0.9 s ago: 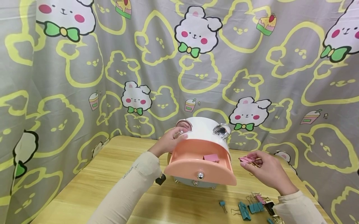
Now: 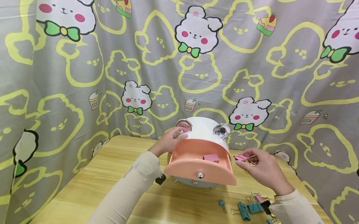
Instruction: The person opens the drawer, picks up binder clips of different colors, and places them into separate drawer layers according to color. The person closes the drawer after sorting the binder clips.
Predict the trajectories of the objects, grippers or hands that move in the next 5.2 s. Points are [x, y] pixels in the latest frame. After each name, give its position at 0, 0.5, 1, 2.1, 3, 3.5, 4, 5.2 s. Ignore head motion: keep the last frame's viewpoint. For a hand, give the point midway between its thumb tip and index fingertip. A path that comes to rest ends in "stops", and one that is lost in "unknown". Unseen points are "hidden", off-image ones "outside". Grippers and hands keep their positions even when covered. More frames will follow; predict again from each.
large pink binder clip: [241, 158] [238, 156] [235, 157] [227, 155] [223, 154] [221, 158] [219, 159] hidden
right hand: [241, 160] [238, 159] [235, 159] [226, 158] [223, 158] [223, 157] [224, 159] [222, 161]

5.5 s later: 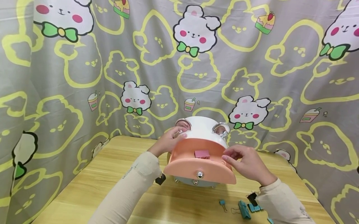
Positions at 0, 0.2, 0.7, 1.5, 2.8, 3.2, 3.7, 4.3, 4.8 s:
small pink binder clip: hidden hidden [260, 197] [260, 197] [261, 197] [262, 196] [263, 193] [264, 189] [265, 186]
right hand: [224, 159] [227, 159] [240, 163] [252, 177] [257, 197] [260, 198] [260, 194] [262, 190] [262, 186]

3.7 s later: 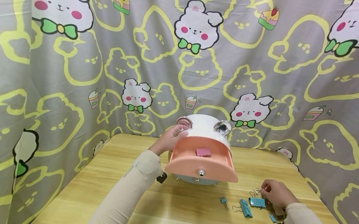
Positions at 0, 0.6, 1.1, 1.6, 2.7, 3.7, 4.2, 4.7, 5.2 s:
small pink binder clip: [265, 192] [266, 188] [267, 185] [267, 181] [263, 177] [257, 168] [255, 164] [252, 160] [249, 157]
right hand: [262, 193] [264, 188] [264, 185] [264, 183] [260, 177] [255, 168] [253, 164] [251, 161] [249, 159]

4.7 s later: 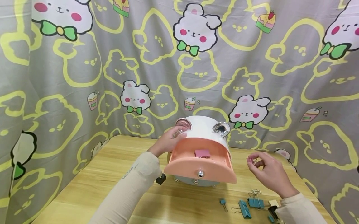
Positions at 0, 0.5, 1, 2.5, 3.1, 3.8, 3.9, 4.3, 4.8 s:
small pink binder clip: [250, 161] [248, 158] [246, 155] [232, 150] [225, 149] [220, 149] [220, 149] [216, 153] [208, 157]
right hand: [249, 162] [247, 159] [245, 158] [231, 153] [224, 152] [220, 152] [220, 153] [218, 153] [222, 154]

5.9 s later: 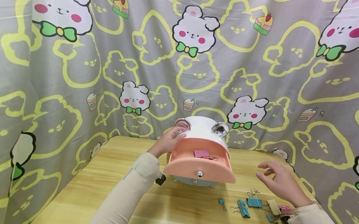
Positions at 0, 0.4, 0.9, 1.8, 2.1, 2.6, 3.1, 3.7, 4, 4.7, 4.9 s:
pink binder clip: [286, 210] [286, 210] [286, 210] [284, 208] [284, 208] [284, 208] [282, 207] [282, 204] [279, 201] [276, 196] [275, 194]
right hand: [258, 172] [272, 185] [281, 205] [280, 209] [281, 209] [286, 209] [287, 207] [289, 204] [288, 200] [283, 194] [281, 193]

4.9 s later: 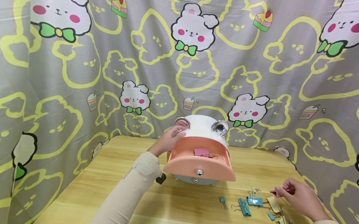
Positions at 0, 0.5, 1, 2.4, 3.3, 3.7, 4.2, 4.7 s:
pink binder clip: [275, 193] [272, 188] [269, 183] [260, 174] [255, 168] [253, 166] [250, 163] [246, 160]
right hand: [282, 191] [279, 187] [275, 182] [266, 172] [261, 166] [260, 164] [257, 162] [254, 158]

